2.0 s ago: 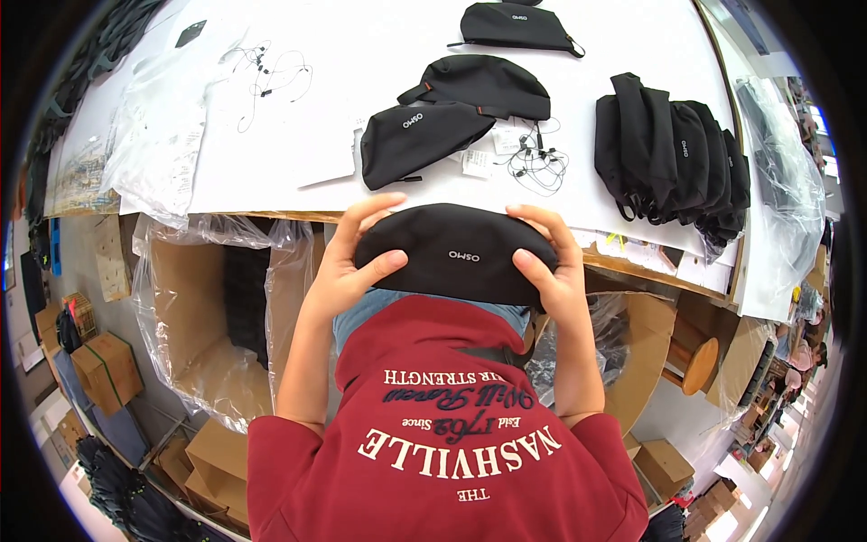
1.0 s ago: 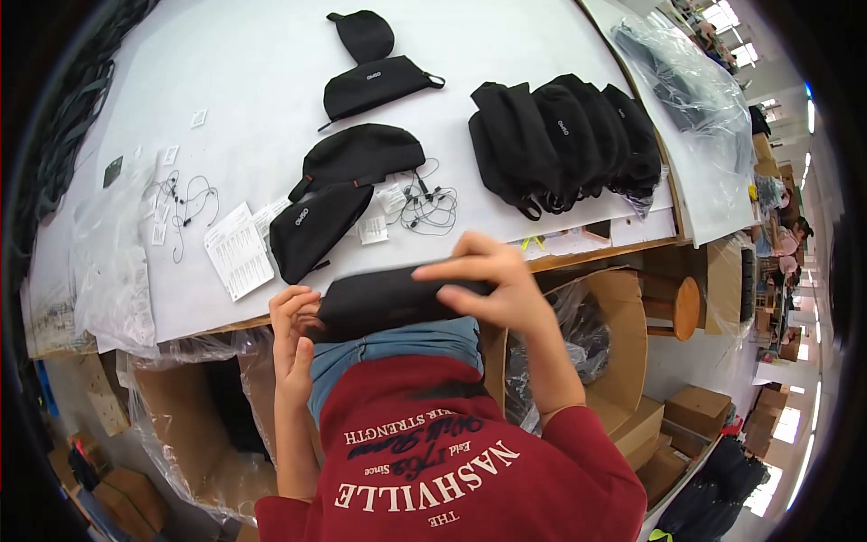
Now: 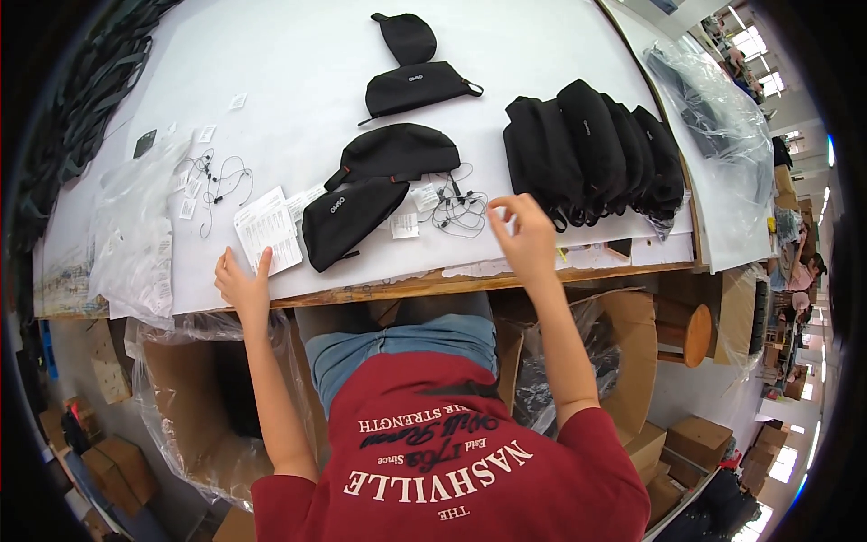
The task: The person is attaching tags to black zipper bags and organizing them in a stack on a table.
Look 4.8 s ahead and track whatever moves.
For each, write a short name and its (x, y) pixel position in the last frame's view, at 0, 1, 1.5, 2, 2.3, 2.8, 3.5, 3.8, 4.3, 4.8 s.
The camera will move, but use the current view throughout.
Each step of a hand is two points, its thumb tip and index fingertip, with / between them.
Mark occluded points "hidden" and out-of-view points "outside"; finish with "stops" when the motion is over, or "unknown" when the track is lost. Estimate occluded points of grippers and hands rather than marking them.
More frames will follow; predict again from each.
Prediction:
black zipper bag: (349, 218) (349, 218) (349, 218) (349, 218) (349, 218) (349, 218) (349, 218) (330, 223) (344, 251) (339, 260)
black and white hang tags: (268, 241) (238, 245) (306, 266) (365, 289) (364, 294) (366, 298) (378, 351) (410, 298) (424, 307) (417, 303)
black tag string: hidden (470, 152) (438, 207) (406, 263) (402, 268) (392, 268) (388, 310) (433, 269) (429, 268) (426, 277)
left hand: (264, 253)/(225, 249) (240, 247)/(218, 251) (309, 281)/(307, 242) (363, 305)/(372, 276) (375, 299)/(369, 266) (373, 301)/(373, 273) (379, 309)/(380, 304) (398, 213)/(389, 196) (401, 288)/(393, 282) (387, 315)/(384, 304)
right hand: (496, 213)/(499, 205) (470, 154)/(479, 153) (446, 219)/(444, 224) (407, 260)/(408, 260) (401, 269)/(405, 267) (397, 273)/(402, 267) (390, 312)/(392, 312) (438, 280)/(433, 287) (437, 284)/(437, 283) (411, 314)/(403, 302)

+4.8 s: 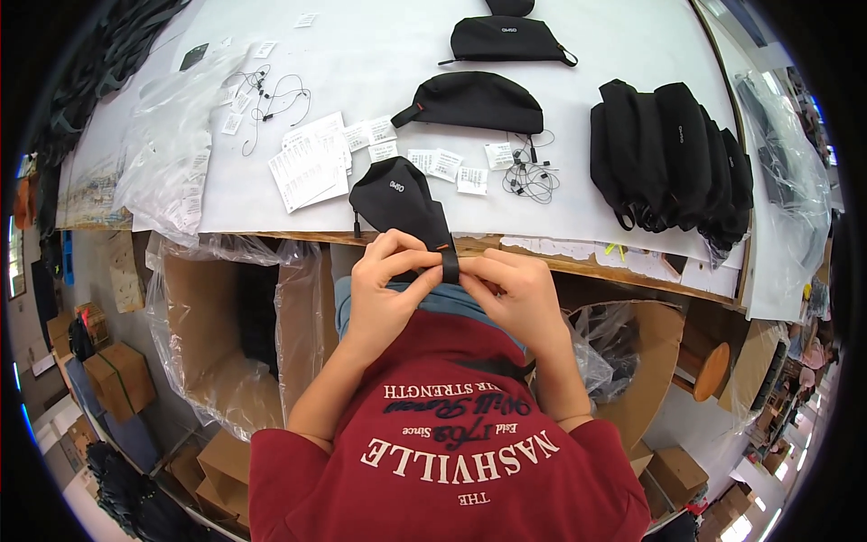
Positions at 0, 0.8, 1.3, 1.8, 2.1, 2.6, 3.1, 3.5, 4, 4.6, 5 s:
black zipper bag: (400, 202) (394, 221) (394, 221) (394, 221) (394, 221) (394, 221) (394, 221) (394, 221) (394, 221) (427, 226) (440, 286)
black and white hang tags: (476, 268) (470, 258) (461, 280) (451, 304) (456, 302) (452, 262) (469, 269) (471, 272) (466, 296) (482, 300) hidden
black tag string: (490, 241) (485, 264) (466, 294) (445, 286) (441, 284) (462, 297) (463, 295) (463, 299) hidden hidden hidden
left hand: (439, 272)/(438, 260) (435, 265)/(437, 263) (454, 296)/(446, 294) (435, 286)/(428, 284) (425, 275)/(422, 273) (450, 301)/(444, 299) (452, 300)/(447, 299) (453, 306)/(446, 305) (468, 322)/(455, 318) (439, 296)/(442, 277) (412, 300)/(433, 287)
right hand: (464, 277)/(459, 262) (539, 256)/(532, 243) (498, 270)/(490, 246) (455, 346)/(463, 338) (454, 330)/(470, 329) (462, 298)/(464, 293) (471, 297)/(469, 297) (470, 296)/(469, 298) (467, 281)/(471, 274) (462, 258)/(464, 216) (473, 293)/(471, 272)

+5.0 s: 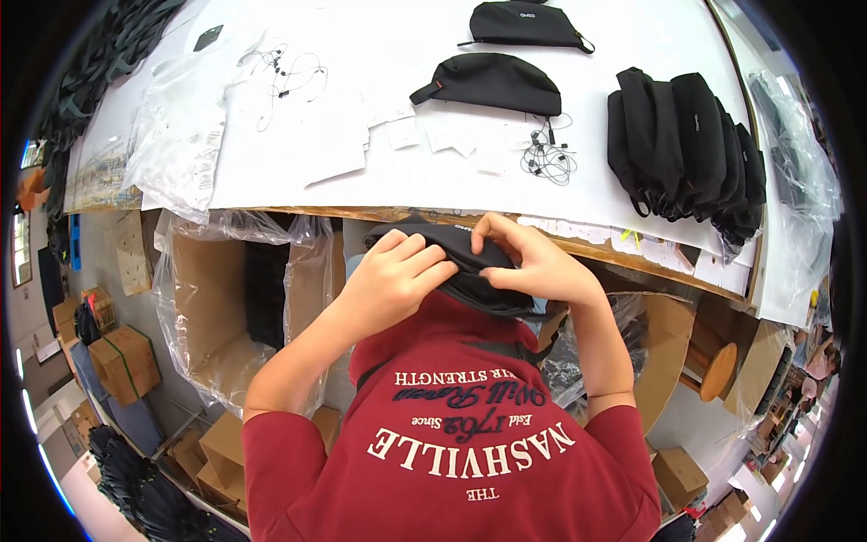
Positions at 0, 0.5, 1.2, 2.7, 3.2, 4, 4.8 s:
black zipper bag: (458, 260) (444, 279) (438, 262) (433, 249) (425, 247) (485, 265) (483, 257)
black and white hang tags: hidden hidden hidden hidden (569, 251) (599, 219) hidden
left hand: (426, 279)/(449, 265) (420, 306)/(448, 271) (443, 310)/(468, 283) (411, 286)/(443, 250) (408, 270)/(402, 255) (456, 290)/(447, 274) (464, 161)/(472, 146)
right hand: (489, 272)/(487, 251) (469, 254)/(477, 246) (467, 253)/(478, 249) (482, 305)/(478, 248) (581, 243)/(568, 237) (624, 196)/(606, 194) (495, 296)/(513, 290)

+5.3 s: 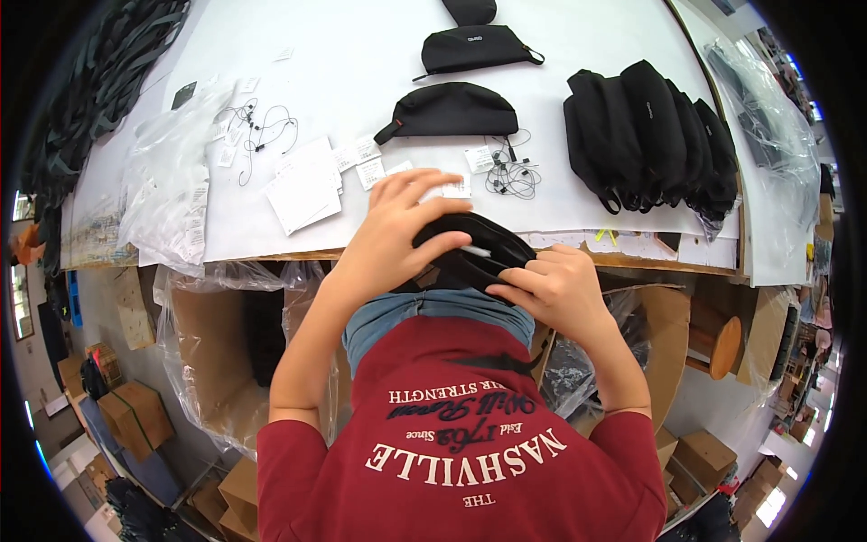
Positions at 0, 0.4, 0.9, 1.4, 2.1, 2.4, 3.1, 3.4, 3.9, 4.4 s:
black zipper bag: (471, 253) (410, 247) (406, 228) (443, 241) (452, 263) (451, 253) (398, 222) (428, 223) (437, 269) (501, 229)
left hand: (457, 234)/(457, 210) (403, 272)/(431, 231) (417, 245)/(417, 223) (448, 247)/(443, 223) (450, 240)/(454, 228) (446, 225)/(453, 217) (382, 195)/(393, 186) (387, 209)/(408, 199) (398, 272)/(385, 229) (380, 248)/(378, 214)
right hand: (495, 293)/(512, 284) (459, 286)/(466, 260) (456, 276)/(458, 253) (498, 220)/(477, 215) (495, 225)/(505, 219) (483, 244)/(491, 235) (451, 306)/(454, 294) (465, 282)/(456, 233) (488, 274)/(491, 226) (559, 231)/(564, 204)

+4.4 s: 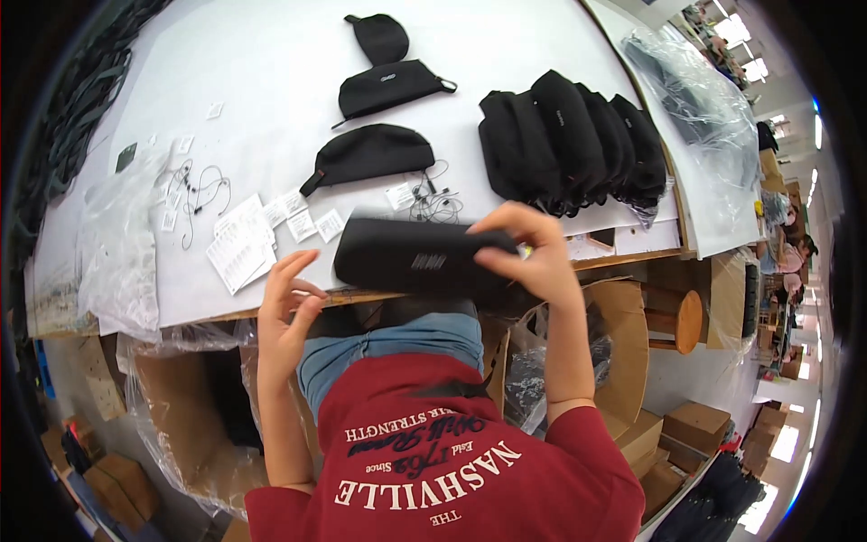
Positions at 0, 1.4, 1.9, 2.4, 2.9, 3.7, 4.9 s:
black zipper bag: (427, 260) (607, 112) stops
black and white hang tags: (244, 253) (238, 255) (258, 256) (343, 263) (360, 269) (350, 286) (365, 317)
black tag string: hidden (428, 215) (432, 216) (473, 136) (405, 231) (401, 261) hidden
left hand: (315, 296)/(311, 263) (228, 265)/(206, 261) (255, 273)/(242, 256) (338, 292)/(343, 259) (360, 289)/(352, 255) (343, 288)/(359, 254) (358, 306)/(385, 274)
right hand: (484, 252)/(484, 226) (428, 232)/(435, 227) (436, 224)/(443, 224) (482, 142)/(485, 143) (413, 233)/(413, 237) (402, 266)/(406, 258) (402, 277)/(402, 266)

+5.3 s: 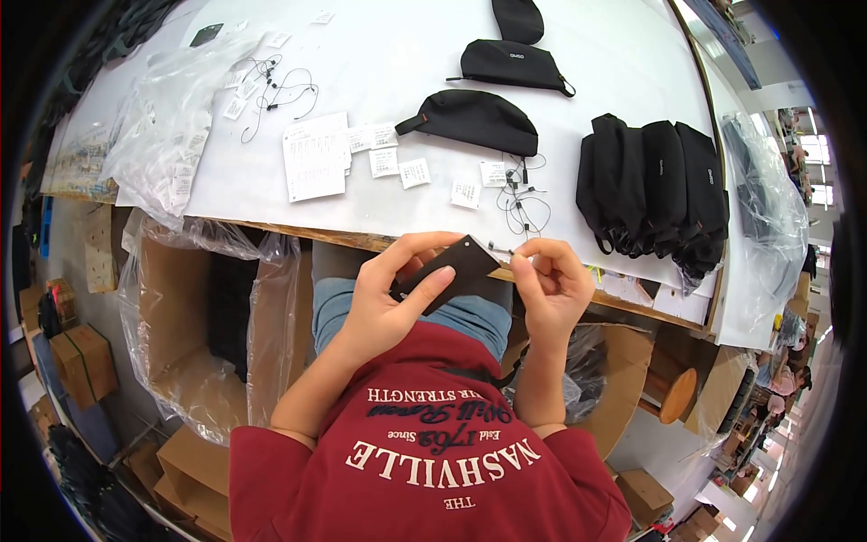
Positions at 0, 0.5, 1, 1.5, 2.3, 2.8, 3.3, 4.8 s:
black zipper bag: (477, 121) (477, 121) (477, 121) (477, 121) (470, 181) (470, 188) (477, 189) (463, 221)
black and white hang tags: (447, 272) (437, 280) (457, 268) (440, 319) (432, 273) (445, 266) (492, 255) hidden
black tag string: (501, 252) (480, 242) (477, 255) (455, 267) (465, 259) (470, 254) (498, 280) hidden
left hand: (448, 277)/(455, 242) (447, 276)/(462, 248) (443, 278)/(459, 257) (445, 264)/(444, 253) (453, 239)/(466, 227) (431, 226)/(430, 222) (477, 278)/(474, 273) (499, 373)/(494, 363)
right hand: (505, 258)/(515, 250) (474, 263)/(488, 254) (475, 261)/(483, 251) (462, 272)/(458, 278) (468, 253)/(469, 249) (474, 269)/(481, 254) (519, 280)/(523, 269) (490, 236)/(475, 252)

